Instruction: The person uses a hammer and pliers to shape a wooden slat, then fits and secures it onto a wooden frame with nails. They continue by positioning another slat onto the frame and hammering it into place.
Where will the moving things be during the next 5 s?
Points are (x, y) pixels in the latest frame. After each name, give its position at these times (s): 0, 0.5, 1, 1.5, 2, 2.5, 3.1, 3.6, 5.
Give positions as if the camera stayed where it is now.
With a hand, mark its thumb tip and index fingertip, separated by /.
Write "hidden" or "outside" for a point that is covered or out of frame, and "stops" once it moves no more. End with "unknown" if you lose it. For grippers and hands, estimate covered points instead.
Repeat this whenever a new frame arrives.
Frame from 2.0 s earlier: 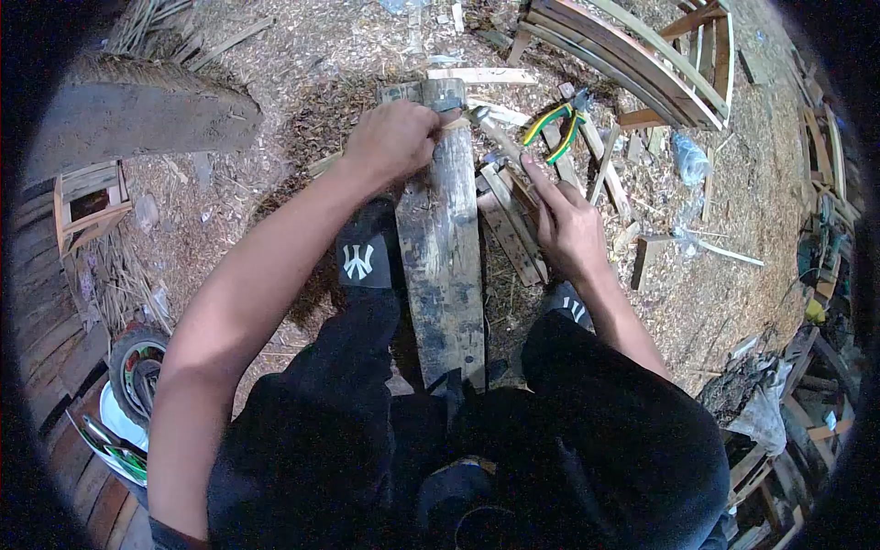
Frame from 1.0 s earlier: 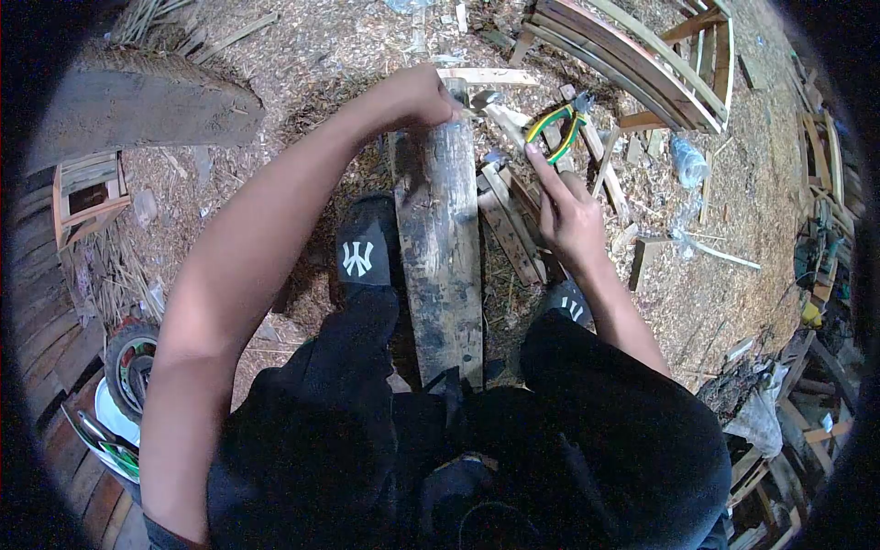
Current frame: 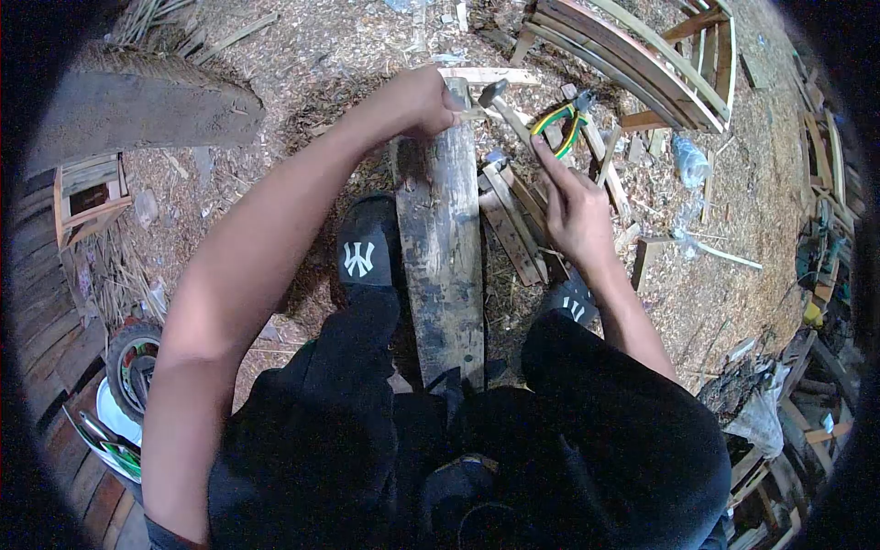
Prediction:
hammer with wooden handle: (529, 140) (537, 147) (548, 143) (540, 144) (535, 142) (528, 139) (542, 145) (554, 158) (576, 188)
green and yellow pliers: (569, 114) (569, 114) (569, 114) (569, 114) (569, 114) (569, 114) (569, 114) (569, 114) (530, 152)
short thin wooden slat: (462, 114) (458, 117) (459, 118) (458, 117) (458, 116) (460, 111) (461, 111) (458, 108) (484, 113)
left hand: (447, 125)/(451, 111) (435, 126)/(455, 114) (447, 126)/(450, 111) (443, 125)/(452, 109) (451, 122)/(454, 108) (449, 117)/(456, 107) (452, 116)/(443, 110) (448, 110)/(435, 109) (479, 100)/(482, 113)
right hand: (549, 186)/(535, 141) (552, 175)/(542, 140) (562, 167)/(550, 138) (557, 168)/(541, 139) (558, 177)/(541, 140) (553, 183)/(532, 140) (554, 176)/(545, 133) (563, 180)/(560, 154) (540, 198)/(521, 149)

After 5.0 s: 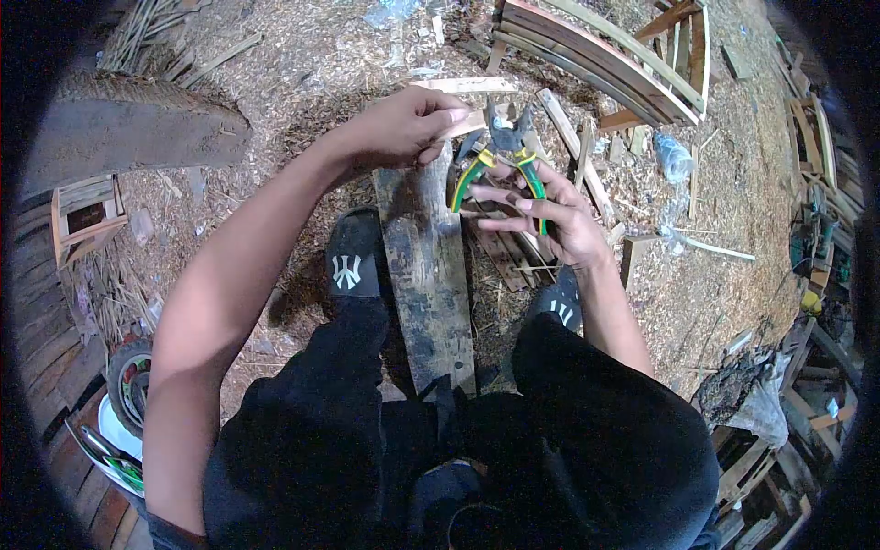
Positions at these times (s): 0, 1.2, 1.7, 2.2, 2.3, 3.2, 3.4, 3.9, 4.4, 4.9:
green and yellow pliers: (505, 159) (506, 165) (508, 158) (515, 171) (514, 172) (515, 175) stops
short thin wooden slat: (465, 124) (466, 128) (468, 122) (477, 100) (476, 100) (470, 103) (469, 104) (448, 73) (468, 106) (469, 105)
left hand: (459, 112)/(464, 124) (462, 123)/(474, 131) (466, 124)/(472, 136) (460, 100)/(466, 102) (460, 105)/(464, 108) (454, 108)/(459, 109) (449, 110)/(448, 120) (431, 87)/(437, 95) (448, 111)/(450, 105) (449, 113)/(450, 107)
right hand: (521, 204)/(502, 157) (526, 196)/(483, 166) (526, 185)/(489, 161) (532, 204)/(509, 192) (536, 207)/(510, 193) (551, 181)/(492, 180) (552, 172)/(486, 176) (530, 183)/(493, 183) (510, 200)/(490, 188) (524, 193)/(493, 185)

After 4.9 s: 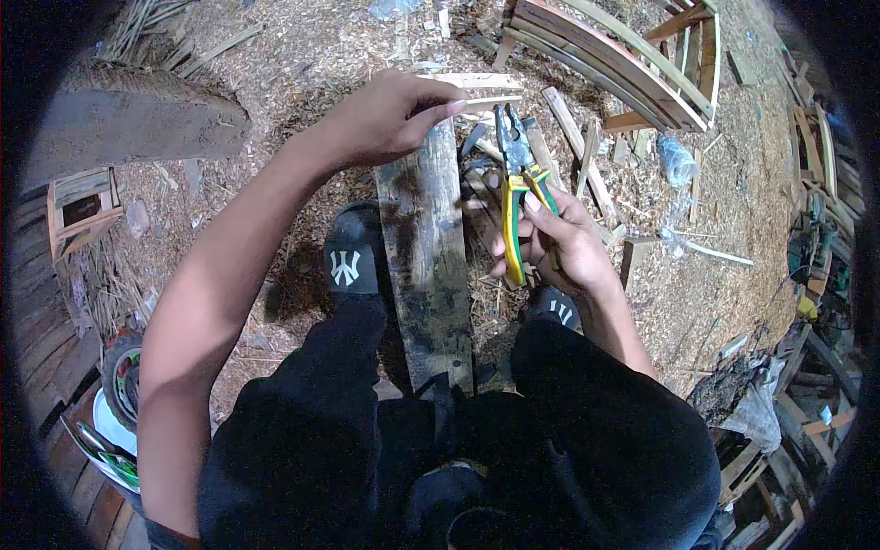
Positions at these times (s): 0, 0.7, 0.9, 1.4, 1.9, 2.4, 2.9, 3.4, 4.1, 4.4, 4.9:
green and yellow pliers: (523, 180) (523, 189) (524, 189) (517, 187) (518, 184) (517, 186) (518, 191) stops
short thin wooden slat: (477, 102) (475, 111) (475, 111) (478, 116) (474, 117) (475, 120) (472, 123) (477, 127) (479, 117) (480, 122) (478, 125)
left hand: (456, 110)/(457, 103) (453, 116)/(463, 112) (453, 120)/(461, 114) (466, 124)/(494, 92) (466, 121)/(497, 99) (465, 123)/(485, 105) (461, 125)/(490, 102) (465, 128)/(497, 106) (460, 120)/(484, 102) (466, 123)/(494, 106) (450, 126)/(482, 111)
right hand: (531, 194)/(499, 184) (540, 194)/(500, 212) (538, 193)/(507, 217) (513, 201)/(497, 196) (512, 201)/(500, 191) (511, 205)/(500, 196) (523, 204)/(484, 201) (536, 193)/(503, 228) (508, 202)/(483, 202) (519, 198)/(482, 202) (524, 199)/(474, 227)

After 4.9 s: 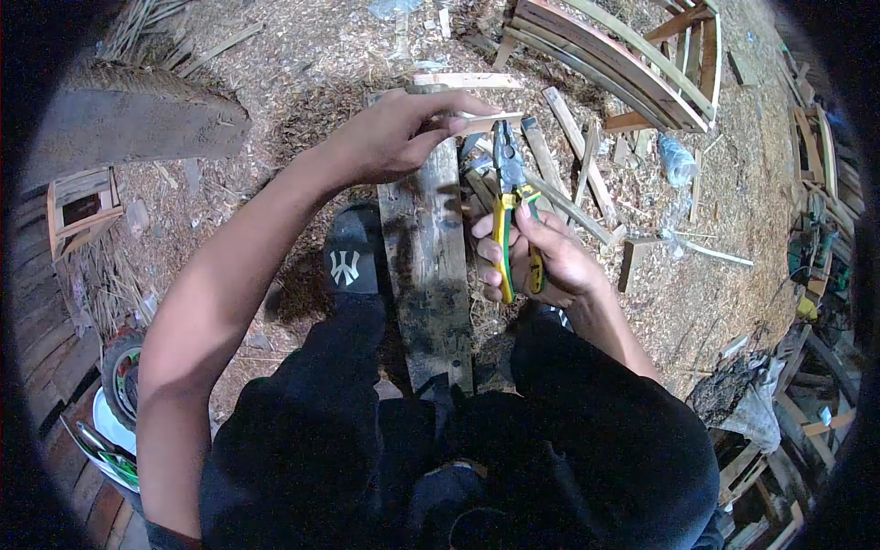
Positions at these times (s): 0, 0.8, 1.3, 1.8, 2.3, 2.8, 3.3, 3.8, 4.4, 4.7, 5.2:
green and yellow pliers: (514, 197) (527, 201) (496, 196) (504, 188) (530, 190) (504, 187) (521, 176) (519, 176) (522, 171) (517, 173) (512, 180)
short thin wooden slat: (478, 125) (440, 92) (469, 113) (472, 113) (467, 101) (477, 110) (484, 122) (481, 144) (484, 136) (480, 137) (477, 140)
left hand: (450, 126)/(482, 111) (418, 95)/(440, 77) (423, 122)/(471, 96) (435, 123)/(481, 98) (451, 107)/(484, 83) (458, 121)/(477, 94) (475, 127)/(488, 119) (480, 144)/(485, 149) (485, 133)/(488, 136) (481, 134)/(485, 139) (477, 140)/(486, 138)
right hand: (524, 199)/(474, 228) (524, 201)/(501, 238) (491, 206)/(466, 213) (508, 194)/(466, 208) (532, 194)/(506, 227) (497, 203)/(481, 208) (511, 190)/(487, 181) (517, 184)/(476, 189) (521, 183)/(489, 194) (517, 182)/(483, 195) (506, 189)/(468, 216)

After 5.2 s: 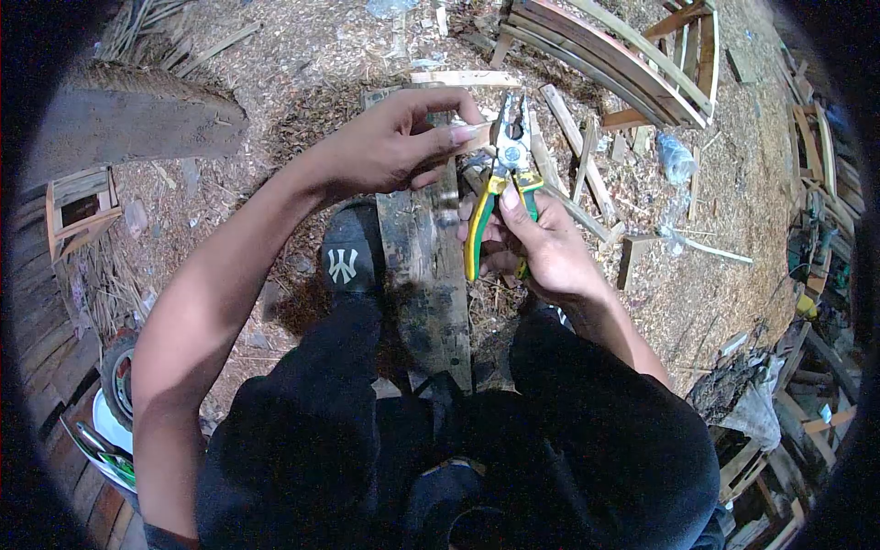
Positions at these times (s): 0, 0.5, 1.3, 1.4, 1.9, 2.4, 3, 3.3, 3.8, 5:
green and yellow pliers: (509, 177) (514, 178) (624, 130) (687, 131) (775, 233) (826, 266) (812, 329) (775, 304) (745, 259) (737, 227)
short thin wooden slat: (473, 137) (471, 133) (528, 15) outside hidden hidden (677, 7) (665, 50) (701, 50) (685, 60)
left hand: (473, 138)/(483, 135) (468, 132)/(467, 139) (480, 23)/(507, 24) outside (737, 16)/outside unknown
right hand: (503, 186)/(465, 213) (514, 186)/(475, 229) (614, 148)/(582, 154) (677, 154)/(650, 174) (763, 283)/(692, 277) (833, 324)/(745, 227) (846, 340)/(710, 368) (811, 329)/(660, 350) (749, 292)/(662, 235) (741, 256)/(648, 222)

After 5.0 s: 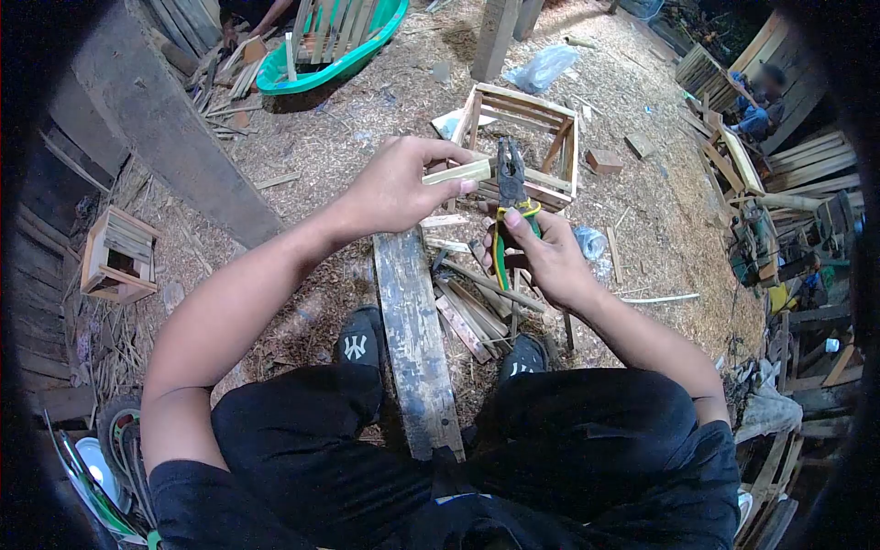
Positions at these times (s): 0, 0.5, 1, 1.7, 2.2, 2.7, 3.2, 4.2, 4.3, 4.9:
green and yellow pliers: (513, 208) (513, 208) (512, 208) (513, 208) (519, 215) (522, 221) (510, 217) (495, 219) (500, 215) (508, 213)
left hand: (470, 185)/(469, 166) (470, 185)/(467, 165) (473, 186)/(470, 166) (471, 191)/(474, 170) (470, 192)/(470, 180) (474, 199)/(475, 188) (466, 198)/(468, 185) stops
right hand: (506, 210)/(487, 227) (505, 210)/(483, 218) (504, 210)/(486, 222) (501, 210)/(495, 233) (482, 235)/(495, 249) (489, 235)/(499, 244) (480, 234)/(485, 243) (488, 229)/(468, 223) (494, 223)/(471, 213) (498, 224)/(477, 213)

